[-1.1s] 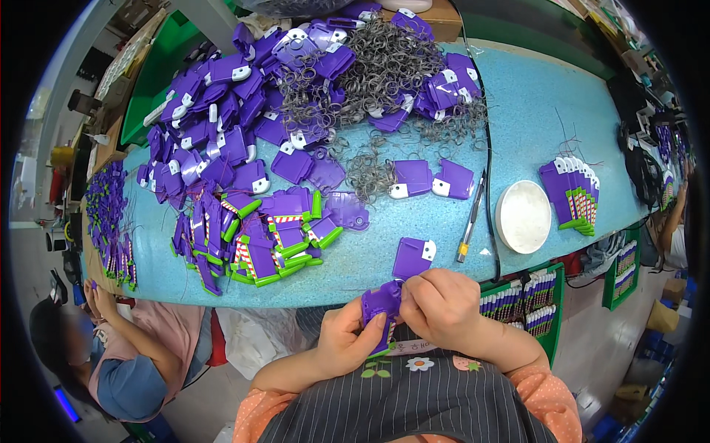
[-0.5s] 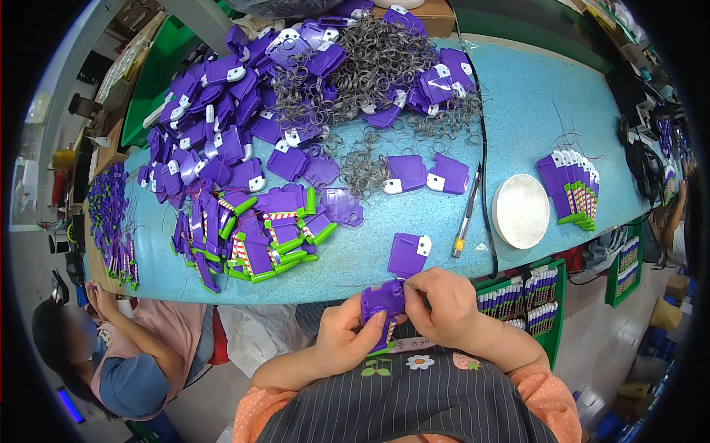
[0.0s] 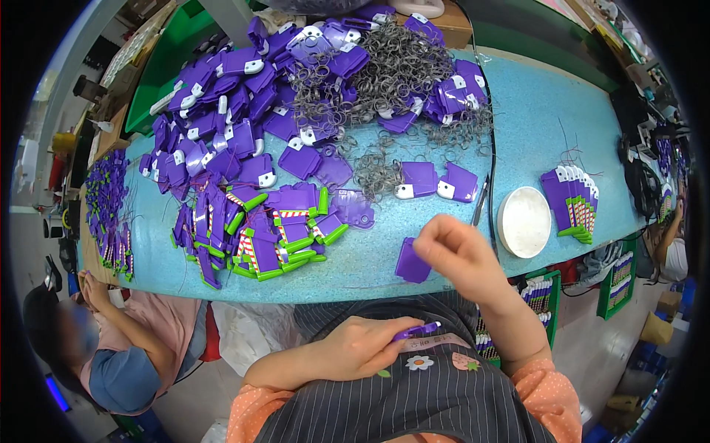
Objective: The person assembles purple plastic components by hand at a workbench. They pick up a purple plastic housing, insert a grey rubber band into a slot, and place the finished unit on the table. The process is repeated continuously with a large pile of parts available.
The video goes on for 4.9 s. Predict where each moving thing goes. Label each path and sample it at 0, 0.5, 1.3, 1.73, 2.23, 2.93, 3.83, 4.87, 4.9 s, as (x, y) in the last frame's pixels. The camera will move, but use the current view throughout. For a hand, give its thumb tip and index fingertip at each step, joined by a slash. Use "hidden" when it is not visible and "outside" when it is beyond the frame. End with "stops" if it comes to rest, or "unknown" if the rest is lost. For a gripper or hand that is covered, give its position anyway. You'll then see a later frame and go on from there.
purple wing housing with green edge and striped sticker: (415, 331) (417, 344) (381, 287) (394, 301) (437, 305) (432, 304) (397, 330) (404, 334) (406, 335)
purple cover with white corner: (412, 261) (412, 261) (412, 261) (412, 261) (412, 261) (412, 261) (412, 261) (408, 316) (407, 318)
small grey spring: hidden hidden hidden (440, 165) (466, 299) hidden hidden hidden hidden
left hand: (401, 342)/(419, 320) (405, 349)/(421, 325) (381, 293)/(381, 262) (390, 306)/(398, 274) (429, 303)/(440, 276) (428, 307)/(441, 278) (394, 339)/(410, 309) (398, 330)/(407, 306) (397, 334)/(406, 309)
right hand: (422, 244)/(421, 253) (430, 220)/(437, 233) (391, 281)/(389, 270) (449, 165)/(461, 160) (474, 315)/(479, 308) (535, 276)/(539, 272) (432, 292)/(442, 271) (420, 313)/(426, 301) (419, 315)/(425, 305)

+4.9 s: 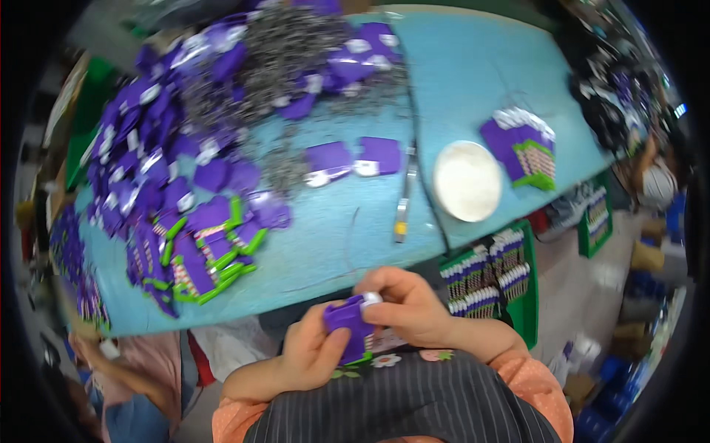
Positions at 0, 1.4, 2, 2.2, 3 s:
purple wing housing with green edge and striped sticker: (351, 333) (424, 245) (505, 154) stops
purple cover with white corner: (351, 313) (430, 238) (502, 142) stops
purple cover with white corner: hidden hidden (146, 140) (165, 151) (310, 272)
purple cover with white corner: hidden hidden (157, 134) (188, 169) (327, 254)
left hand: (344, 331)/(349, 303) (363, 318)/(342, 276) (148, 154)/(141, 155) (176, 196)/(182, 168) (302, 287)/(300, 268)
right hand: (361, 310)/(366, 296) (435, 264)/(445, 235) (513, 178)/(517, 170) (374, 264)/(386, 202) (343, 270)/(318, 212)

